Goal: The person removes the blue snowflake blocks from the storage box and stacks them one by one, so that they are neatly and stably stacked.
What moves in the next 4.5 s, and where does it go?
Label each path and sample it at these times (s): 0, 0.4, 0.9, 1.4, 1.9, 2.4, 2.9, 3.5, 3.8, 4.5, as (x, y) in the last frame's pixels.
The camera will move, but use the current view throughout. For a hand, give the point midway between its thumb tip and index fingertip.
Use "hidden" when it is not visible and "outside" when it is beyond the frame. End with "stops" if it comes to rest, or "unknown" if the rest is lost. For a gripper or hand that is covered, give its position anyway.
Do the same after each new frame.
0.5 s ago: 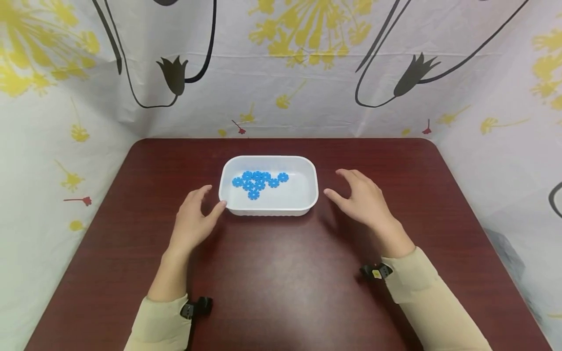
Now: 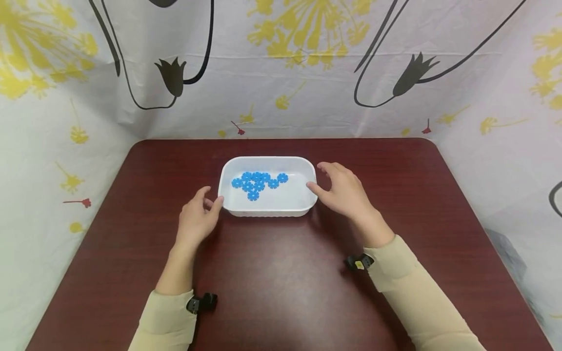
right hand: (318, 175) (301, 173) (287, 173) (283, 173) (283, 176) (286, 180) (288, 182) stops

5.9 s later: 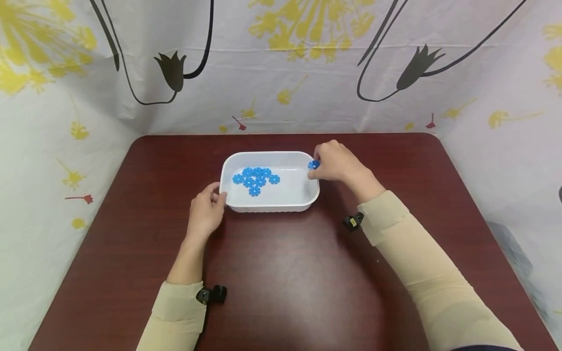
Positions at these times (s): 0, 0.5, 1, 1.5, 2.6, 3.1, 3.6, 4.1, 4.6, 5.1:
blue snowflake block: (313, 165) (326, 166) (333, 169) (334, 176) (334, 183) stops
right hand: (319, 169) (332, 169) (339, 173) (340, 179) (337, 167) (317, 156) (297, 162) (285, 172) (281, 178) (280, 181)

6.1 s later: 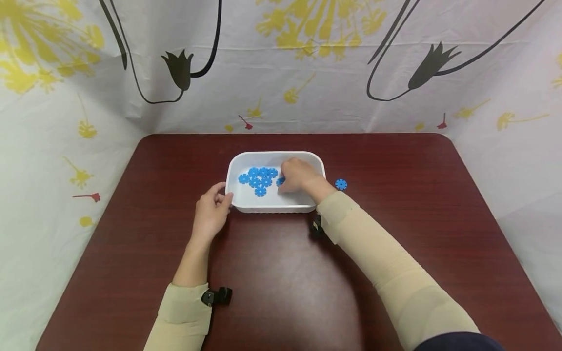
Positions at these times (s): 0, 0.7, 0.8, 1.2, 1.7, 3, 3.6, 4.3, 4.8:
blue snowflake block: (281, 181) (287, 177) (289, 175) (295, 171) (304, 166) (334, 161) (340, 166) (341, 176) (341, 180)
right hand: (288, 185) (296, 180) (296, 178) (301, 176) (310, 169) (340, 164) (348, 169) (348, 178) (348, 183)

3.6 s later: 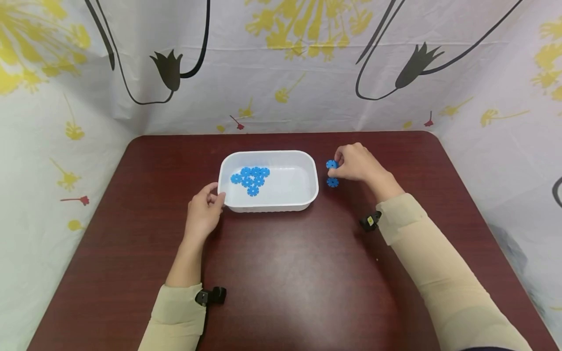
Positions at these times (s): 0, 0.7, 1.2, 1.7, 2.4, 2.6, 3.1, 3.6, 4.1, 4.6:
blue snowflake block: (331, 165) (332, 174) (333, 178) stops
right hand: (339, 168) (339, 176) (339, 181) (340, 183) (335, 167) (328, 160) (308, 161) (287, 168) (269, 181) (260, 190)

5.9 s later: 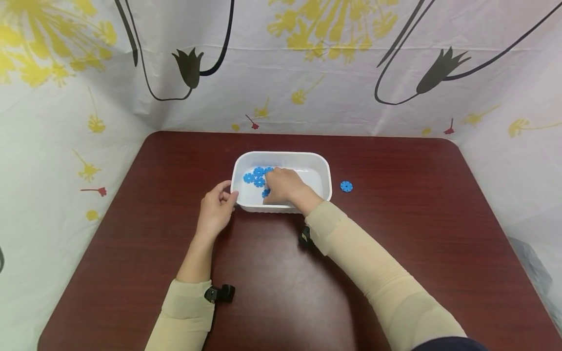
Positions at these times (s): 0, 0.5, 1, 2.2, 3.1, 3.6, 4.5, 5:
blue snowflake block: (266, 193) (274, 183) (286, 177) (311, 168) (331, 166) (339, 166) (347, 179) (347, 183)
right hand: (274, 197) (284, 189) (292, 181) (317, 172) (336, 169) (345, 169) (354, 180) (353, 184)

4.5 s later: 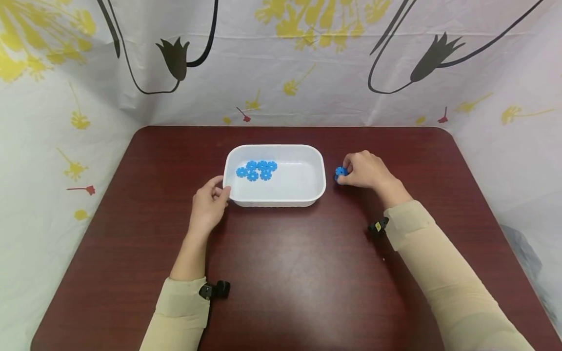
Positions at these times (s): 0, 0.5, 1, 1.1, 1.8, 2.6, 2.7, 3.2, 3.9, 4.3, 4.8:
right hand: (348, 173) (347, 177) (347, 178) (347, 178) (347, 164) (316, 153) (310, 154) (290, 163) (275, 174) (272, 177) (274, 180)

